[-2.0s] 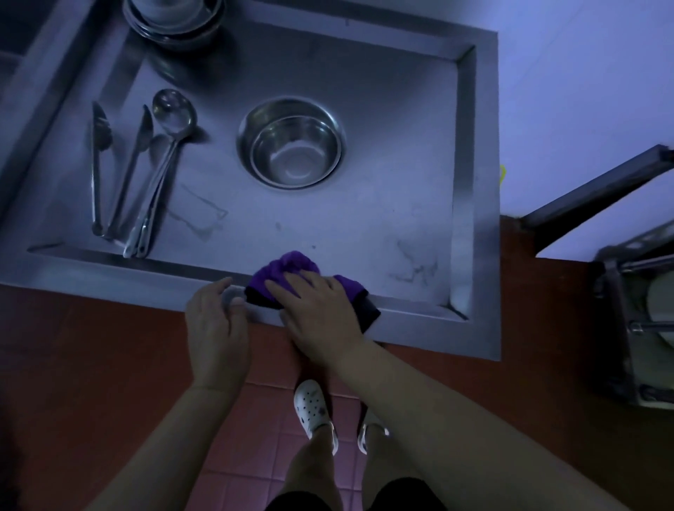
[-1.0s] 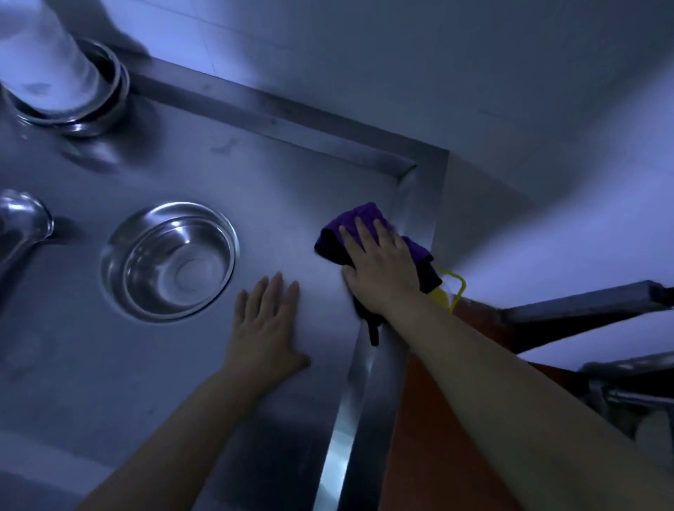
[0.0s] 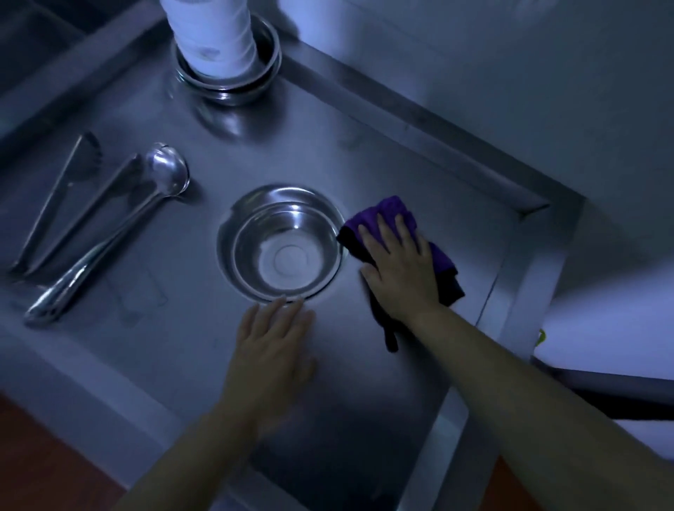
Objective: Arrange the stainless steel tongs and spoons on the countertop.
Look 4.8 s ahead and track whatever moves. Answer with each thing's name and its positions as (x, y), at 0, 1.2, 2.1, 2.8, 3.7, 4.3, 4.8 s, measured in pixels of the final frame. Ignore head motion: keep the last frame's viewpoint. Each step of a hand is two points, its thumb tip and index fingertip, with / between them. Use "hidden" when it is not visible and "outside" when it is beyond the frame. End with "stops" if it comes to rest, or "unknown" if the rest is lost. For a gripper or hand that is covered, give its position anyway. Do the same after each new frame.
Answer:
purple cleaning cloth: (398, 254) (213, 395) (361, 490) outside outside outside hidden
left hand: (314, 359)/(305, 322) (116, 392)/(131, 356) outside/(305, 499) outside outside outside (43, 242)/(27, 210)
right hand: (366, 266)/(365, 228) (212, 418)/(225, 383) outside outside outside outside (86, 235)/(106, 230)

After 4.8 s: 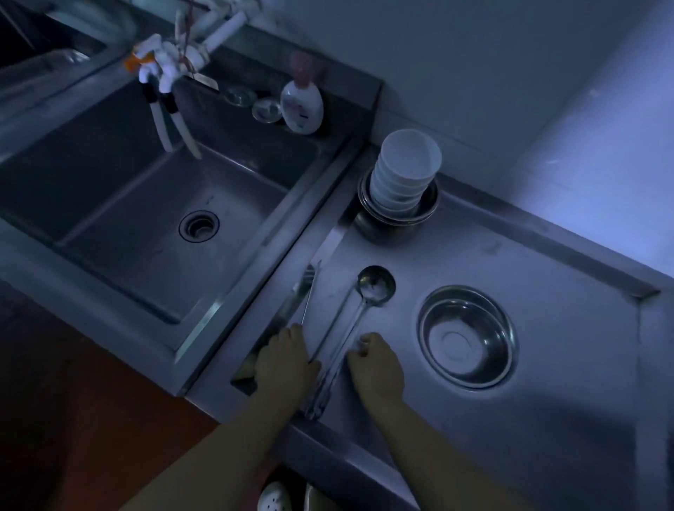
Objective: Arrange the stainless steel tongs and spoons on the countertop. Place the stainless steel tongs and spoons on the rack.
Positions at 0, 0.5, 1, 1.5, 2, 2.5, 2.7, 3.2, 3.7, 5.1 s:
stainless steel tongs: (317, 319) (287, 305) (254, 305) outside hidden hidden hidden hidden hidden hidden
bunch of long steel spoons: (347, 340) (353, 339) (371, 329) (94, 323) hidden hidden hidden hidden hidden hidden
left hand: (321, 357)/(299, 330) (277, 346)/(261, 322) (251, 341)/(229, 322) outside unknown
right hand: (355, 350)/(360, 343) (348, 340)/(362, 324) (366, 334)/(368, 319) (55, 344)/(43, 323) unknown

